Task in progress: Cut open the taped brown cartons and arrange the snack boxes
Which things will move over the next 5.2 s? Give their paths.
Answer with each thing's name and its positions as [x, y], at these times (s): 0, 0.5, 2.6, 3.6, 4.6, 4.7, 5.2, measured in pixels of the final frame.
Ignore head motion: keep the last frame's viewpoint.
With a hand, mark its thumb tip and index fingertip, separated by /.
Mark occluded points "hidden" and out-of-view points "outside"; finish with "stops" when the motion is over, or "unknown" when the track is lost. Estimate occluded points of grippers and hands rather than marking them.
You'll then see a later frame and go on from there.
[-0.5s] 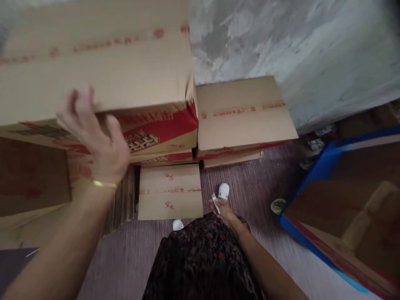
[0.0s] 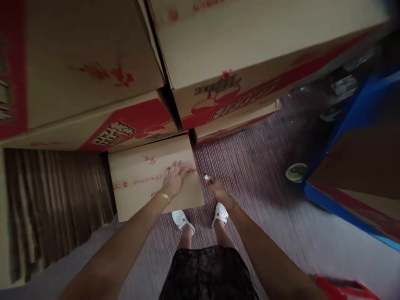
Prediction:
small white utility knife: [205, 176] [201, 168] [181, 151] [211, 160] [153, 212] [153, 212] [152, 201]
brown carton of green snack boxes: [155, 177] [155, 177] [170, 182] [202, 195] [199, 201] stops
left hand: [180, 177]/[187, 168] [192, 158]/[196, 160] unknown

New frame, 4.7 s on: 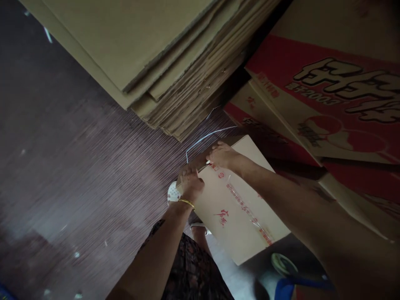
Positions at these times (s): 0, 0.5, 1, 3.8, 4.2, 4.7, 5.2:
small white utility knife: [209, 163] [220, 154] [230, 160] [240, 193] [267, 226] [288, 253] [277, 242]
brown carton of green snack boxes: [241, 200] [241, 200] [242, 200] [251, 196] [249, 192] [243, 187] [241, 188]
left hand: [197, 179]/[197, 174] [196, 179]/[197, 174] [198, 178]/[200, 174] [204, 176]/[206, 173] [209, 176]/[212, 173] [212, 171]/[214, 172] [210, 172]/[212, 170]
right hand: [214, 164]/[211, 164] [229, 154]/[225, 157] [241, 161]/[238, 161] [241, 205]/[239, 195] [277, 238]/[269, 228] [292, 258]/[281, 255] [280, 247]/[269, 241]

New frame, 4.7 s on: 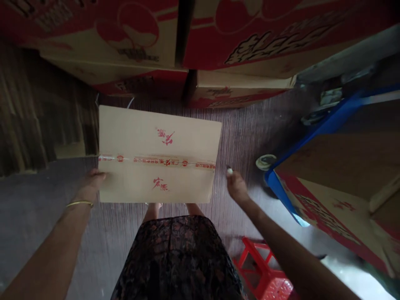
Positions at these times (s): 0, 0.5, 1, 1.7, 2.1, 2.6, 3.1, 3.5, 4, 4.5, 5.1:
small white utility knife: [230, 172] [214, 172] [220, 166] [212, 169] [206, 172] [206, 172] [205, 173] [206, 176] [193, 163] [187, 163] [186, 159]
brown carton of green snack boxes: [159, 158] [160, 160] [160, 163] [171, 173] [168, 174] [170, 173] [170, 173] [169, 172] [168, 171] stops
left hand: [106, 176]/[105, 177] [107, 178]/[104, 176] [108, 182]/[106, 181] [112, 190]/[113, 196] [123, 183]/[116, 192] [129, 188]/[123, 189] [129, 185]/[137, 181] [172, 189]/[173, 175] [174, 177]/[175, 174] [174, 174]/[177, 172] [178, 175]/[179, 173]
right hand: [231, 174]/[229, 176] [215, 176]/[213, 176] [218, 165]/[214, 169] [209, 172]/[210, 171] [207, 175]/[206, 172] [206, 176]/[203, 173] [205, 176]/[203, 174] [205, 177]/[203, 174] [193, 167]/[191, 167] [185, 167]/[185, 164] [185, 166]/[185, 163]

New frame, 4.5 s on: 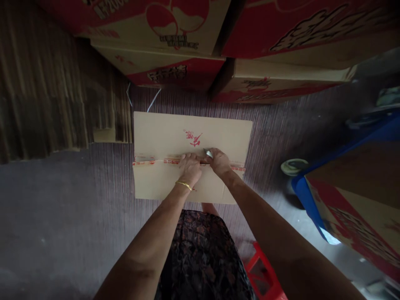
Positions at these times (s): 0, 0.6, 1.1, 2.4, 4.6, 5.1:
small white utility knife: [209, 154] [209, 150] [211, 149] [224, 209] [248, 156] [248, 161]
brown carton of green snack boxes: [191, 158] [190, 158] [192, 158] [189, 178] [193, 163] [187, 164]
left hand: [197, 163]/[199, 162] [201, 165]/[201, 163] [203, 166]/[204, 165] [187, 271]/[199, 246] [202, 165]/[201, 162] [214, 165]/[216, 170]
right hand: [207, 158]/[207, 155] [207, 157]/[207, 155] [210, 155]/[209, 153] [223, 211]/[222, 211] [240, 153]/[239, 155] unknown

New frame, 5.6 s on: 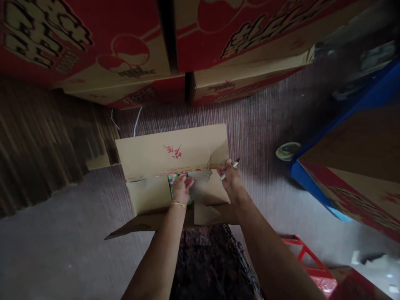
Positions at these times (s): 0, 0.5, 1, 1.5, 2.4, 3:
small white utility knife: [230, 170] [202, 180] [204, 178] [206, 181] [175, 186] [181, 152]
brown carton of green snack boxes: [175, 179] [179, 176] [177, 175] [179, 181] [182, 184] [171, 182]
left hand: [188, 174]/[188, 175] [175, 169]/[175, 172] stops
right hand: [226, 157]/[226, 162] [198, 173]/[199, 173] [199, 165]/[196, 167] [203, 172]/[200, 172] [180, 173]/[176, 177] [169, 146]/[166, 142]

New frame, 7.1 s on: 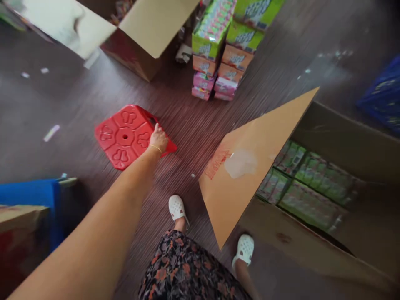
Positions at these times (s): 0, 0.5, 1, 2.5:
small white utility knife: hidden outside outside [335, 256]
brown carton of green snack boxes: hidden [295, 189] [295, 175] [268, 183]
red plastic stool: [131, 137] [135, 169] [143, 238] [143, 238]

